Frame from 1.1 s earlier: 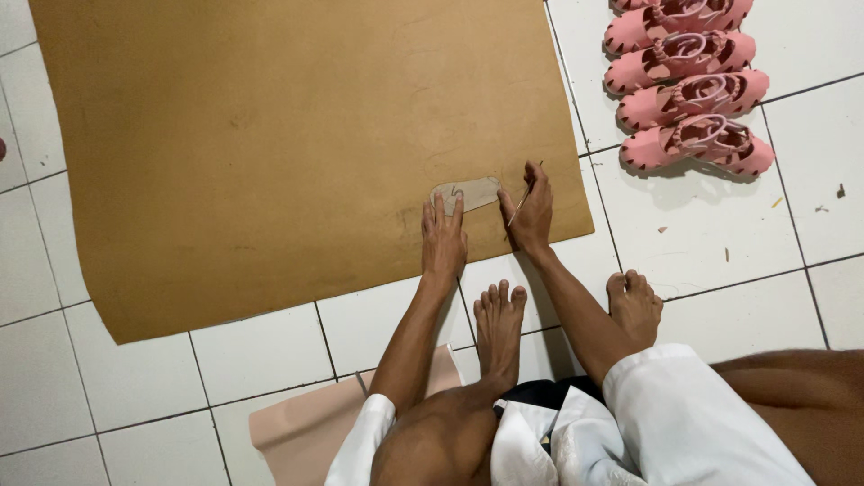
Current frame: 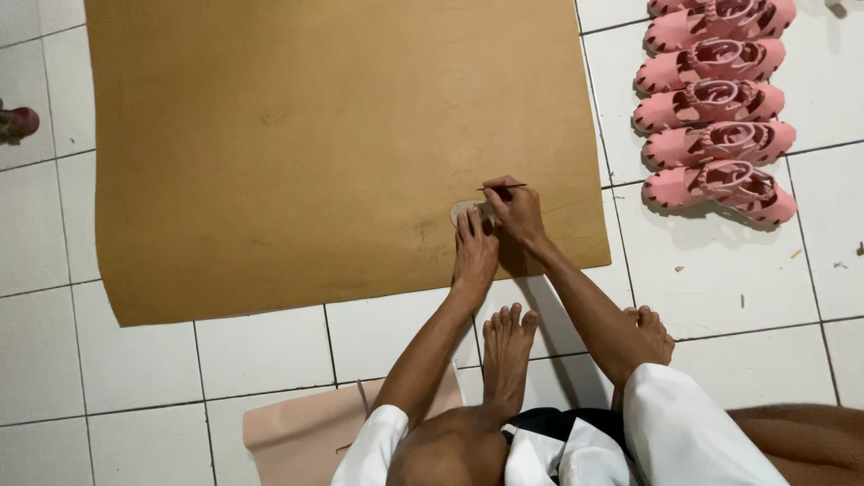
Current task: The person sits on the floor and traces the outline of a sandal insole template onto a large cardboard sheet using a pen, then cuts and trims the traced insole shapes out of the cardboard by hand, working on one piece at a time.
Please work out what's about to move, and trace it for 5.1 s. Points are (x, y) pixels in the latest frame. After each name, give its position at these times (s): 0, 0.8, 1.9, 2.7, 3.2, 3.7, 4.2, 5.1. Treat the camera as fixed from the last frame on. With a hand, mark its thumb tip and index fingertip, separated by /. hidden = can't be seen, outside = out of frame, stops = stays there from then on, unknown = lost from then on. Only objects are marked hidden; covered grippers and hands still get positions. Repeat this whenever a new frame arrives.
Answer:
grey insole template: (482, 213) (481, 213) (497, 212) (485, 215) (482, 213) (504, 209) (483, 213) (481, 216)
thin dark pen: (502, 186) hidden hidden (499, 206) (486, 212) (491, 201) (496, 189) hidden
left hand: (487, 243)/(485, 229) (492, 243)/(490, 232) (488, 215)/(505, 212) (507, 249)/(504, 224) (509, 263)/(502, 247) (509, 256)/(502, 239) (512, 247)/(501, 235) (509, 241)/(501, 221)
right hand: (488, 188)/(488, 184) (486, 197)/(488, 194) (497, 233)/(500, 228) (489, 210)/(489, 203) (475, 233)/(476, 224) (455, 219)/(451, 213) (484, 192)/(484, 188) (477, 205)/(455, 180)

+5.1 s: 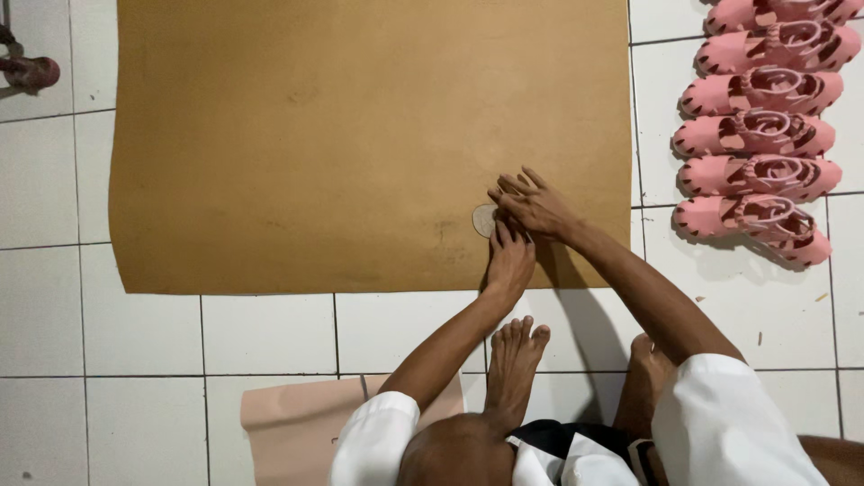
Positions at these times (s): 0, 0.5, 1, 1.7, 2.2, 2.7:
grey insole template: (501, 220) (501, 220) (502, 218) (504, 261) (502, 256) (506, 253)
thin dark pen: hidden hidden (538, 203) (591, 249) (563, 263) (564, 262)
left hand: (527, 249)/(521, 227) (525, 250)/(521, 228) (522, 240)/(523, 212) (481, 261)/(483, 255) (488, 291)/(492, 263) (490, 290)/(495, 262)
right hand: (500, 210)/(481, 182) (495, 205)/(478, 181) (519, 182)/(514, 157) (582, 229)/(590, 219) (532, 265)/(570, 227) (537, 260)/(568, 234)

